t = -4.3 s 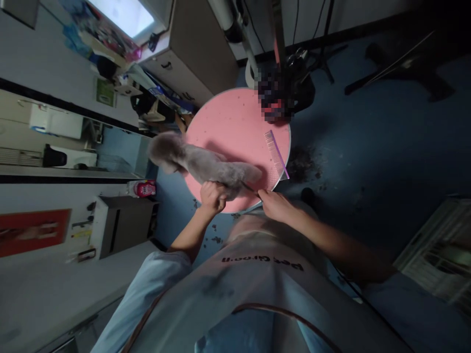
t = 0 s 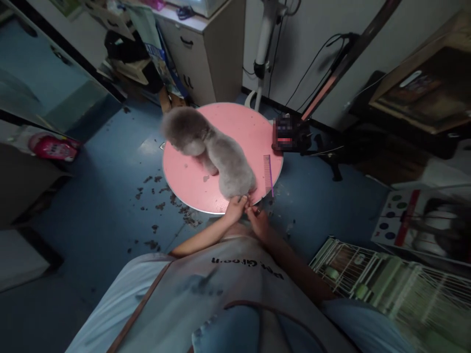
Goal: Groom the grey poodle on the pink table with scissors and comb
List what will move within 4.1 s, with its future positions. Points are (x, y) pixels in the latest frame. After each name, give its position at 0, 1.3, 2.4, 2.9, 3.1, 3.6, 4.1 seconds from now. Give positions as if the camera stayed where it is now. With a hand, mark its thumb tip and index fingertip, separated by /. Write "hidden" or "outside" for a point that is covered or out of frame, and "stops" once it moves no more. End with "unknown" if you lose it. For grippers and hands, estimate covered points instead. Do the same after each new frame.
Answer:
silver curved grooming scissors: (252, 206) (267, 196) (263, 190) (251, 182) (248, 184) (268, 184) (285, 185)
grey poodle: (222, 155) (223, 154) (226, 154) (219, 145) (214, 144) stops
left hand: (248, 193)/(248, 205) (245, 200)/(248, 205) (250, 197)/(252, 204) (246, 201)/(247, 197) (240, 194)/(245, 192) (244, 194)/(249, 194) (241, 201)/(244, 199)
right hand: (249, 208)/(247, 213) (251, 203)/(253, 207) (250, 199)/(256, 205) (240, 197)/(243, 198) (240, 192)/(242, 195) (260, 193)/(267, 191) (304, 185)/(290, 189)

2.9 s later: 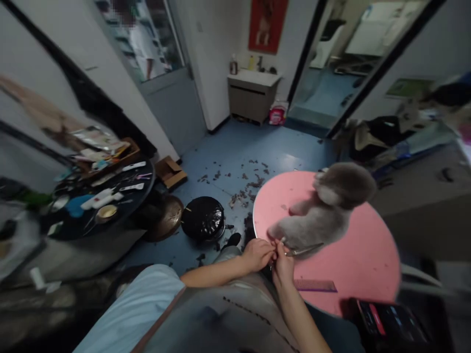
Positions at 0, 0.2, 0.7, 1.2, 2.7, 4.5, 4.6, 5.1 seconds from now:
silver curved grooming scissors: (294, 254) (291, 251) (295, 280) (303, 306) (291, 270) hidden hidden (257, 246)
grey poodle: (324, 218) (322, 213) (319, 216) (320, 213) (324, 209) hidden hidden (329, 227)
left hand: (272, 248)/(275, 250) (278, 242)/(280, 247) (279, 246)/(279, 252) (272, 242)/(273, 247) (245, 242)/(243, 249) unknown
right hand: (277, 240)/(274, 244) (281, 241)/(276, 244) (284, 267)/(285, 278) (315, 340)/(298, 315) (288, 285)/(290, 287) unknown

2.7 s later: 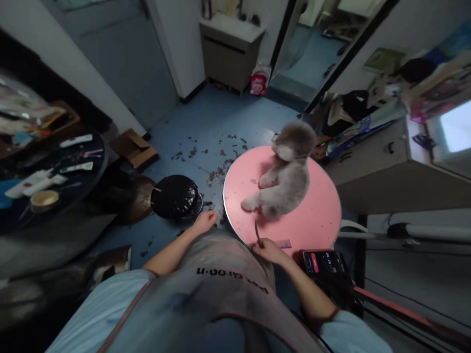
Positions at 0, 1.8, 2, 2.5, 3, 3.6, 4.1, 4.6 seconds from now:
silver curved grooming scissors: (258, 235) hidden hidden (226, 218) (246, 244) (273, 246) (278, 248) (280, 252)
grey poodle: (291, 181) hidden hidden (292, 198) (293, 198) (296, 198) (303, 201) (307, 205)

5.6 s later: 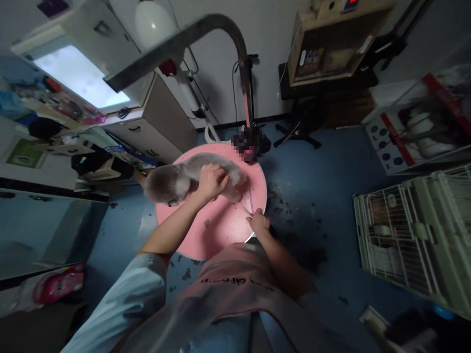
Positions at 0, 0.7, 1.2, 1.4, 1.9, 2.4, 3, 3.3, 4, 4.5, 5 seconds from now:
silver curved grooming scissors: (249, 213) (253, 210) (242, 201) (233, 174) (233, 175) (252, 210) (217, 212) (221, 205) (250, 207) (199, 202) (210, 201)
purple metal comb: (250, 202) (248, 206) (223, 202) (212, 186) (219, 184) (239, 229) (208, 207) (213, 203) (248, 211) (251, 208) (251, 208)
grey poodle: (199, 172) (203, 175) (195, 185) (196, 191) (192, 196) (192, 190) (213, 194) (212, 189) (202, 188) (193, 187) (183, 191)
left hand: (228, 175)/(225, 177) (213, 188)/(212, 192) (210, 219)/(212, 218) (212, 227)/(214, 224) (216, 224)/(217, 221) (215, 213)/(215, 213) (219, 182)/(219, 180) (219, 177)/(217, 175) (201, 174)/(199, 175) (194, 172)/(193, 174) (180, 183)/(180, 185)
right hand: (249, 217)/(254, 212) (236, 210)/(236, 215) (239, 200)/(244, 203) (229, 190)/(233, 194) (229, 193)/(233, 196) (237, 216)/(241, 220) (202, 212)/(205, 211) (209, 206)/(210, 208) (244, 213)/(245, 215) (186, 212)/(191, 207) unknown

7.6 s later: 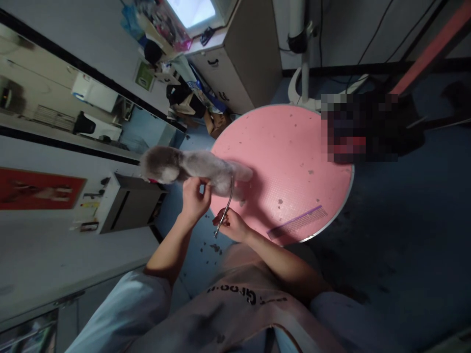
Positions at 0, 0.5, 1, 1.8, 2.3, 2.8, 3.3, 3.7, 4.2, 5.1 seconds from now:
silver curved grooming scissors: (226, 209) (233, 208) (240, 208) (247, 205) (236, 213) (227, 209) (253, 172) (252, 170) (217, 183) (215, 179)
grey poodle: (202, 167) (199, 165) (196, 166) (193, 167) (195, 167) (195, 165) (205, 165) (220, 173) (225, 166) (220, 164)
left hand: (209, 184)/(208, 184) (207, 187)/(208, 188) (209, 190)/(209, 191) (209, 196)/(211, 196) (204, 193)/(206, 195) (206, 187)/(205, 189) (208, 172)/(206, 174) (221, 157)/(219, 159) (223, 147)/(218, 148) (215, 149)/(213, 150)
right hand: (215, 225)/(219, 216) (226, 228)/(227, 217) (240, 226)/(236, 216) (253, 222)/(246, 214) (232, 233)/(233, 221) (220, 230)/(221, 218) (240, 173)/(237, 179) (245, 168)/(243, 175) (197, 192)/(207, 184) (195, 191)/(204, 185)

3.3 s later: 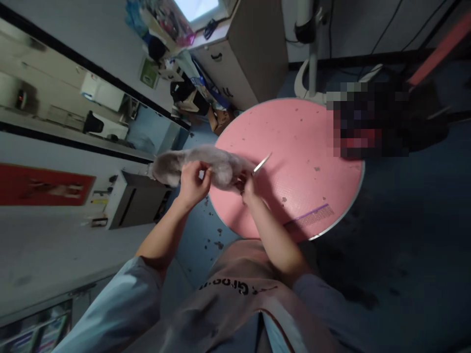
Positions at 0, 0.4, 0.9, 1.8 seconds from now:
silver curved grooming scissors: (256, 170) (255, 167) (219, 181) (217, 176)
grey poodle: (206, 162) (222, 170) (227, 163) (222, 161)
left hand: (209, 169)/(208, 171) (222, 154)/(221, 156) (224, 143)/(220, 145) (217, 145)/(215, 147)
right hand: (243, 170)/(240, 177) (248, 166)/(246, 173) (198, 190)/(209, 182) (197, 188)/(206, 183)

